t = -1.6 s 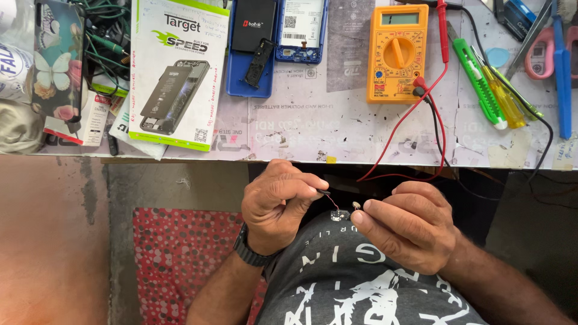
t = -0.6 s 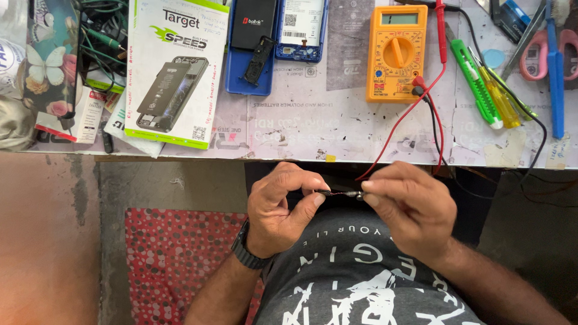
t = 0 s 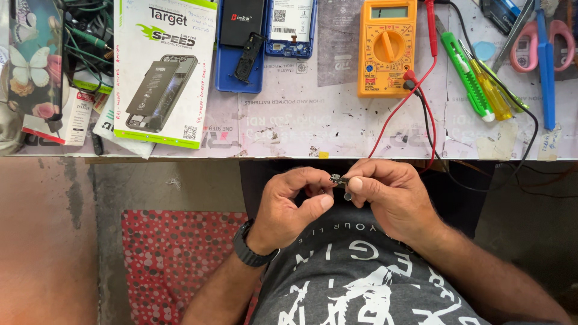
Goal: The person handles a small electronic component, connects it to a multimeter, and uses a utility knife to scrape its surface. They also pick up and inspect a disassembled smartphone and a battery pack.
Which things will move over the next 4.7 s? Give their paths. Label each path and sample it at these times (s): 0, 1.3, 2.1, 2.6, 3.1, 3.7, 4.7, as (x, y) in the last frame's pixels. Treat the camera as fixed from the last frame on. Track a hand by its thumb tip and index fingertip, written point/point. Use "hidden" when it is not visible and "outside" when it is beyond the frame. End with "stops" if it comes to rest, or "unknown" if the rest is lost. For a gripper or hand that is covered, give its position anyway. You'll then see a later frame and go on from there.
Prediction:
left hand: (329, 200)/(333, 184) (330, 191)/(328, 197) (330, 193)/(330, 196) (331, 193)/(331, 197) (331, 192)/(333, 196) (333, 191)/(333, 195) (342, 189)/(340, 188)
right hand: (358, 183)/(350, 181) (348, 199)/(354, 204) (351, 195)/(353, 201) (353, 197)/(355, 202) (355, 195)/(357, 201) (356, 196)/(356, 201) (354, 194)/(354, 198)

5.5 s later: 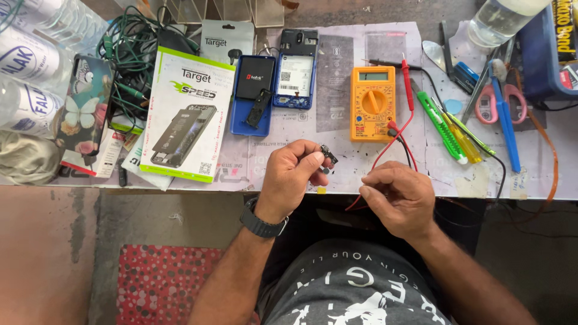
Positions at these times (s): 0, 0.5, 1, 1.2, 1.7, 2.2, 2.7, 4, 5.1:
left hand: (319, 154)/(326, 158) (319, 158)/(326, 160) (324, 161)/(330, 163) (325, 163)/(330, 163) (329, 168)/(330, 161) (330, 166)/(331, 165) stops
right hand: (363, 189)/(368, 182) (350, 174)/(354, 164) (347, 169)/(342, 168) (349, 168)/(345, 171) (347, 167)/(343, 171) (343, 177)/(342, 173) (342, 175)/(343, 173) (344, 170)/(345, 169) (344, 169)/(344, 169)

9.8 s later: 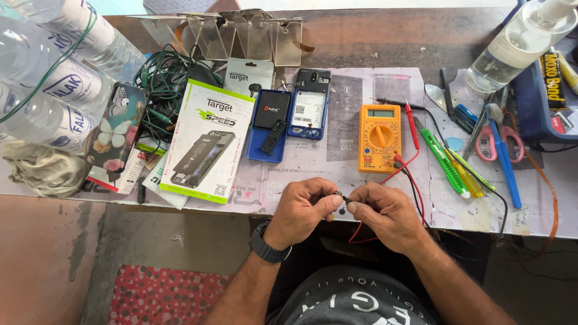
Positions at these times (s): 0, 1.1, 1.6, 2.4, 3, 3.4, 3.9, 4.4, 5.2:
small circuit board with wired speaker and motor: (344, 198) (347, 187) (347, 186) (346, 186) (347, 187) (346, 187) (344, 187) (345, 189) (344, 192)
left hand: (339, 199)/(341, 200) (314, 196)/(331, 183) (314, 196)/(330, 183) (326, 201)/(330, 187) (323, 194)/(332, 185) (316, 191)/(331, 183) stops
right hand: (351, 208)/(351, 208) (357, 199)/(353, 197) (357, 198)/(353, 197) (357, 198)/(353, 196) (356, 197)/(353, 196) (356, 198)/(353, 197) (354, 199)/(352, 198) (354, 201)/(352, 200) (354, 204)/(351, 203)

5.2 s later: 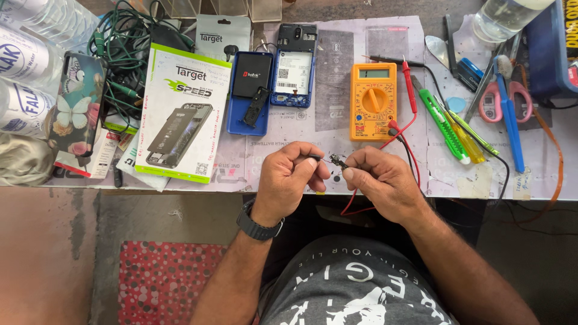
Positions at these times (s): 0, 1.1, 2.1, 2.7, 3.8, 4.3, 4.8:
left hand: (312, 160)/(322, 154) (312, 163)/(321, 159) (312, 162)/(321, 157) (312, 162)/(319, 155) (319, 175)/(321, 160) (313, 170)/(317, 161) (319, 177)/(320, 160)

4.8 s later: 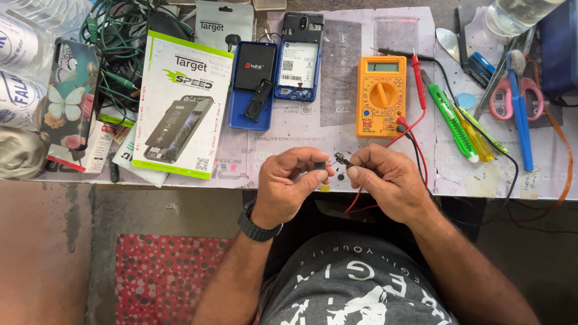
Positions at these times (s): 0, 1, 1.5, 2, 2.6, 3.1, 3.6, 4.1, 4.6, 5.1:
blue disassembled smartphone: (299, 57) (299, 57) (299, 57) (307, 63) (334, 78) (330, 86) (336, 97) (337, 97) (334, 82) (323, 79)
left hand: (324, 175)/(326, 157) (322, 171)/(325, 160) (327, 156)/(311, 122) (340, 148)/(312, 110) (295, 127)/(295, 104) (311, 150)/(305, 116) (320, 168)/(309, 131) (315, 165)/(307, 131) (253, 145)/(245, 129) (261, 133)/(244, 116)
right hand: (352, 172)/(351, 172) (348, 178)/(350, 171) (345, 56)/(345, 45) (319, 31)/(336, 18) (355, 33)/(356, 22) (345, 48)/(344, 36) (345, 56)/(339, 50) (348, 56)/(343, 45) (352, 41)/(355, 31) (338, 43)/(343, 30)

